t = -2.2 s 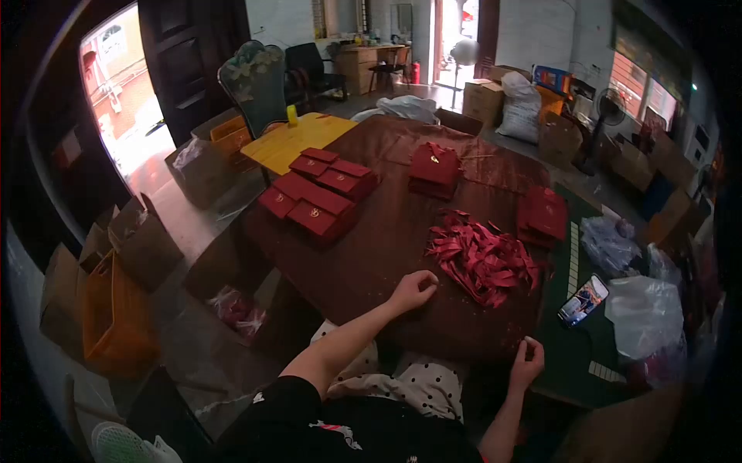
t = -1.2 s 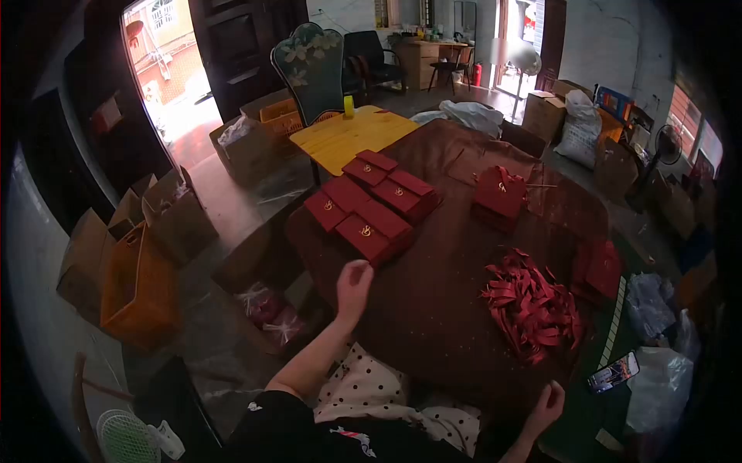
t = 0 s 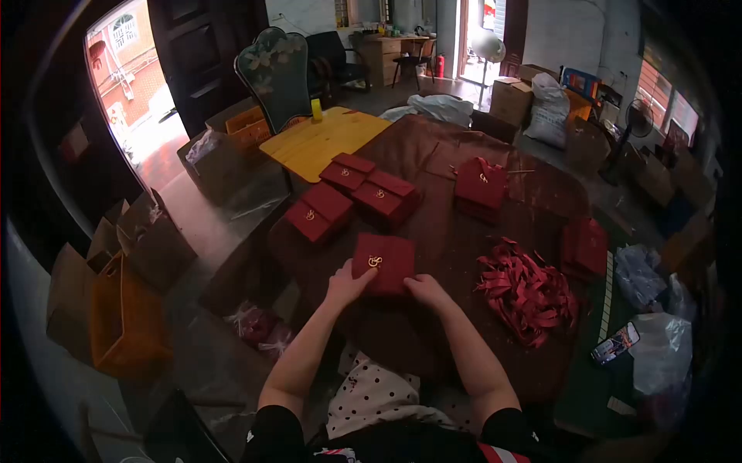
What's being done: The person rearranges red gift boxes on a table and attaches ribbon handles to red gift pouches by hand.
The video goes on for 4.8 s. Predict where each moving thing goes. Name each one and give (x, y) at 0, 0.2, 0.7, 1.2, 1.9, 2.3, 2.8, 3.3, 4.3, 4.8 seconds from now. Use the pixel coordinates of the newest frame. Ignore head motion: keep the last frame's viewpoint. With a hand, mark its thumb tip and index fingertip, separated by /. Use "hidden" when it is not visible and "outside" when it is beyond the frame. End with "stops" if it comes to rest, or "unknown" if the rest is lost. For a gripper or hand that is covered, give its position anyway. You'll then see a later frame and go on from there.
stack of flat red gift bags: (384, 264) (409, 288) (429, 284) (424, 279) stops
red gift bag with gold logo: hidden hidden hidden (437, 276) (466, 342) (473, 350) (476, 357) (472, 356) (471, 359) (469, 362)
red satin ribbon handle: hidden hidden hidden hidden hidden hidden (526, 321) (543, 357) (526, 366) (525, 367)
left hand: (373, 272)/(353, 260) (397, 285)/(387, 264) (423, 277)/(436, 250) (451, 323)/(457, 302) (480, 389)/(496, 366) (471, 344)/(477, 320) (469, 349)/(463, 325) (466, 341)/(460, 329) (467, 345)/(466, 333) (465, 348)/(464, 333)
right hand: (404, 278)/(404, 284) (401, 309)/(396, 310) (408, 295)/(393, 298) (510, 335)/(512, 328) (504, 331)/(506, 324) (505, 304)/(510, 302) (529, 325)/(536, 315) (501, 333)/(504, 326) (473, 346)/(478, 344) (477, 341)/(479, 337)

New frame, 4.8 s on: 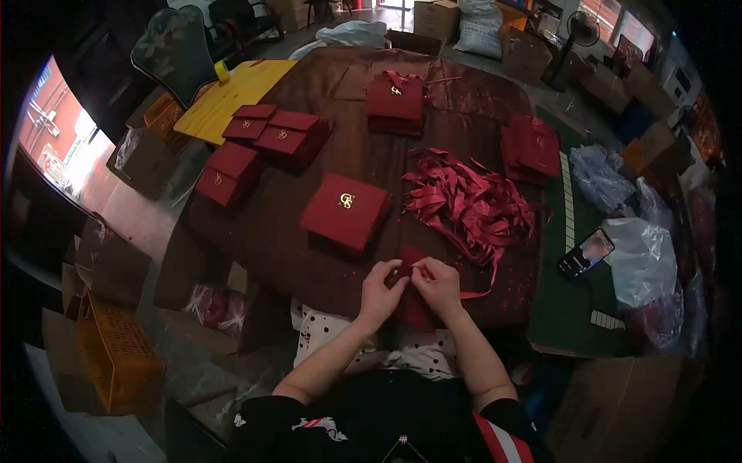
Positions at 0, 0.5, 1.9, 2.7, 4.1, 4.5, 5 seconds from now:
red gift bag with gold logo: (413, 295) (414, 294) (446, 286) (452, 279) (455, 269) stops
red satin ribbon handle: (480, 293) (480, 294) (405, 269) (464, 266) (433, 259) stops
left hand: (405, 280)/(399, 263) (405, 282)/(402, 260) (393, 272)/(386, 263) (422, 285)/(413, 269) (414, 289)/(415, 271) (413, 284)/(418, 270) (416, 284)/(419, 279)
right hand: (416, 271)/(417, 266) (413, 275)/(418, 272) (441, 270)/(451, 254) (498, 271)/(502, 265) (424, 285)/(428, 282) (430, 285)/(432, 279) (432, 288)/(441, 275)

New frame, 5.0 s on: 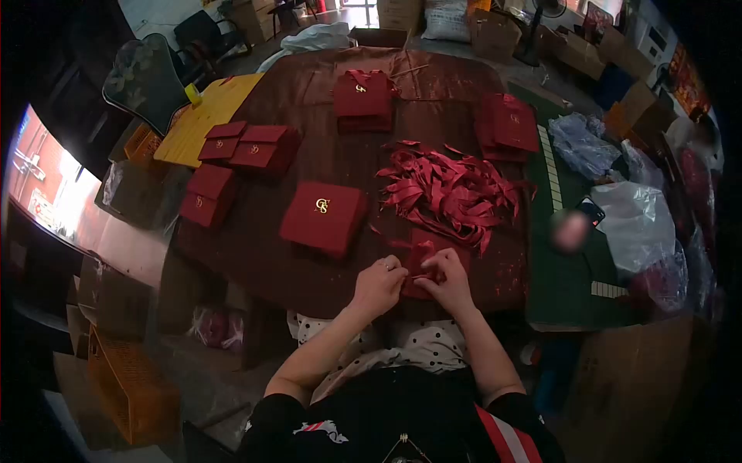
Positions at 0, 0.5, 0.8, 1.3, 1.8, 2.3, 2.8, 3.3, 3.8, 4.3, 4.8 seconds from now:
red gift bag with gold logo: (437, 257) (434, 269) (437, 270) (409, 285) (411, 280) (411, 279) (406, 282) (406, 283) (405, 286) (417, 292) (423, 293)
red satin ribbon handle: (415, 257) (409, 269) (410, 262) (378, 266) (344, 268) (345, 263) (345, 264) (345, 265) (348, 264) (348, 268) hidden
red satin ribbon handle: hidden hidden hidden (429, 226) (480, 243) (466, 246) (472, 265) (458, 270) (461, 271) (469, 265) (465, 262)
left hand: (402, 279)/(404, 273) (362, 299)/(350, 269) (407, 301)/(422, 290) (385, 260)/(393, 250) (407, 275)/(393, 255) (404, 283)/(373, 255) (393, 276)/(377, 258) (392, 276)/(378, 261) (392, 280)/(385, 257) (398, 279)/(388, 258) (399, 281)/(396, 260)
right hand: (419, 281)/(426, 267) (422, 281)/(433, 270) (459, 261)/(465, 256) (427, 234)/(435, 223) (486, 258)/(491, 239) (450, 265)/(456, 253) (421, 264)/(418, 254) (398, 268)/(403, 263) (399, 270)/(403, 263) (398, 266)/(402, 260) (405, 270)/(407, 263)

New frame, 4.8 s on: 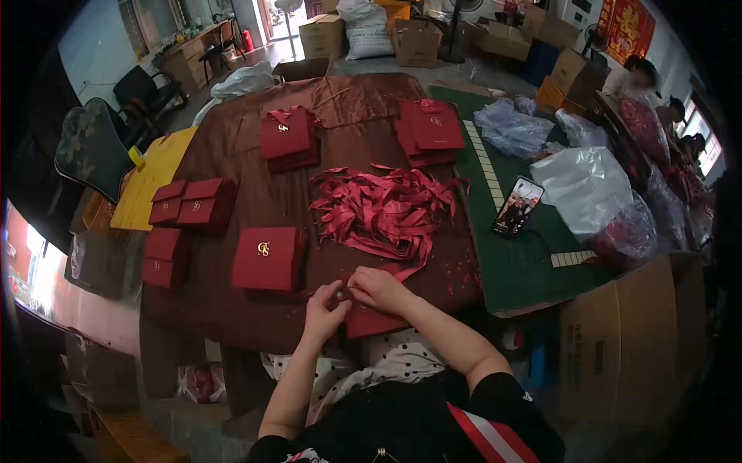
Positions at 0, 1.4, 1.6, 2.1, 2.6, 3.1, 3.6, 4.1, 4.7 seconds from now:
red gift bag with gold logo: (376, 310) (374, 305) (374, 301) (378, 286) (376, 287) (379, 279) stops
red satin ribbon handle: hidden (318, 283) (317, 283) (318, 255) stops
red satin ribbon handle: (408, 272) (322, 305) (322, 303) (394, 280) (383, 273) (360, 273) (360, 273) stops
left hand: (349, 304)/(343, 285) (309, 319)/(296, 299) (376, 329)/(366, 304) (358, 315)/(356, 289) (360, 313)/(348, 290) (355, 311)/(341, 294) (352, 309)/(345, 296) stops
right hand: (352, 293)/(353, 286) (361, 293)/(362, 269) (374, 290)/(374, 271) (429, 286)/(432, 282) (415, 258)/(409, 250) (367, 299)/(356, 290) (364, 299)/(362, 293) (362, 304)/(359, 299) (359, 303)/(357, 298)

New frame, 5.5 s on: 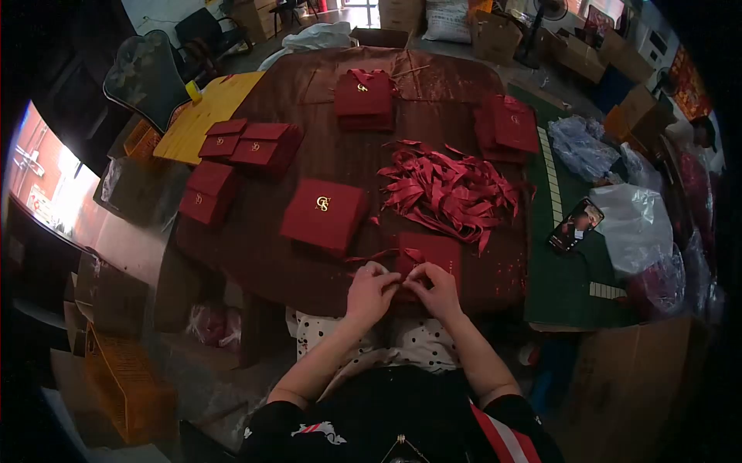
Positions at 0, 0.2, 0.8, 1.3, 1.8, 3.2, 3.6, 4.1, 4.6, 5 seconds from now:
red gift bag with gold logo: (428, 262) (430, 261) (427, 273) (424, 272) (425, 272) hidden (357, 322) (341, 337) (363, 356) (349, 343)
red satin ribbon handle: (410, 255) (414, 255) (378, 290) (371, 294) (376, 292) (266, 337) (309, 328) (281, 326) (286, 329) (292, 333)
left hand: (396, 286)/(397, 275) (398, 283)/(399, 275) (344, 295)/(339, 279) (381, 291)/(383, 279) (385, 299)/(384, 292) outside/(338, 417) outside/(357, 411) outside/(267, 406) (343, 302)/(298, 229) (382, 255)/(381, 246)
right hand: (407, 282)/(415, 275) (412, 283)/(418, 270) (426, 269)/(430, 264) (430, 265)/(433, 264) (430, 266)/(433, 265) (426, 299)/(429, 295) (428, 330)/(428, 315) (384, 325)/(381, 318) (375, 333)/(371, 317) (432, 236)/(431, 229)

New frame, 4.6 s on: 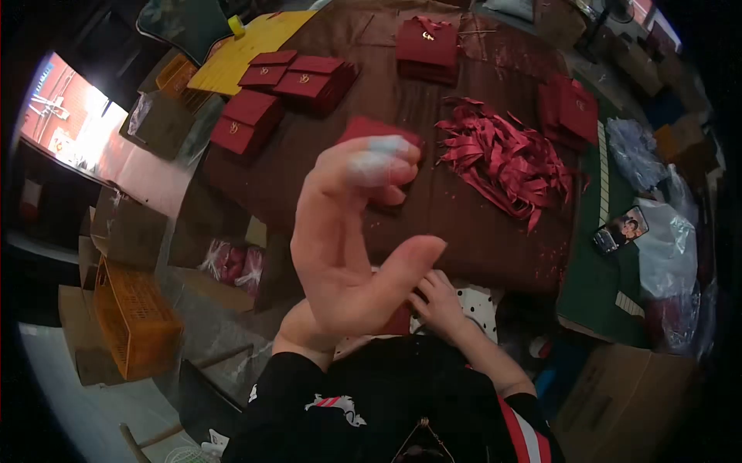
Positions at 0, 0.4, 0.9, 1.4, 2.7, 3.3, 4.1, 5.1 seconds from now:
red gift bag with gold logo: (397, 321) (391, 305) stops
red gift bag with gold logo: hidden (380, 150) (380, 158) (431, 202) (446, 250) (462, 234) (477, 225) (466, 259)
red satin ribbon handle: (334, 285) (348, 293) (374, 308) (374, 308) (374, 308) (374, 308) (374, 308) hidden
red satin ribbon handle: hidden (495, 195) (527, 236) (523, 241) stops
left hand: (438, 262)/(389, 154) (439, 211)/(440, 201) (388, 215)/(394, 185) (425, 192)/(431, 163) (432, 217)/(431, 206) (442, 228)/(442, 212) (446, 238)/(450, 223) (443, 230)/(447, 225)
right hand: (408, 295)/(407, 277) (490, 202)/(491, 195) (475, 235)/(481, 217) (456, 234)/(459, 225) (456, 221)/(463, 219) (451, 230)/(458, 228) (454, 236)/(463, 235) (458, 238)/(465, 227)

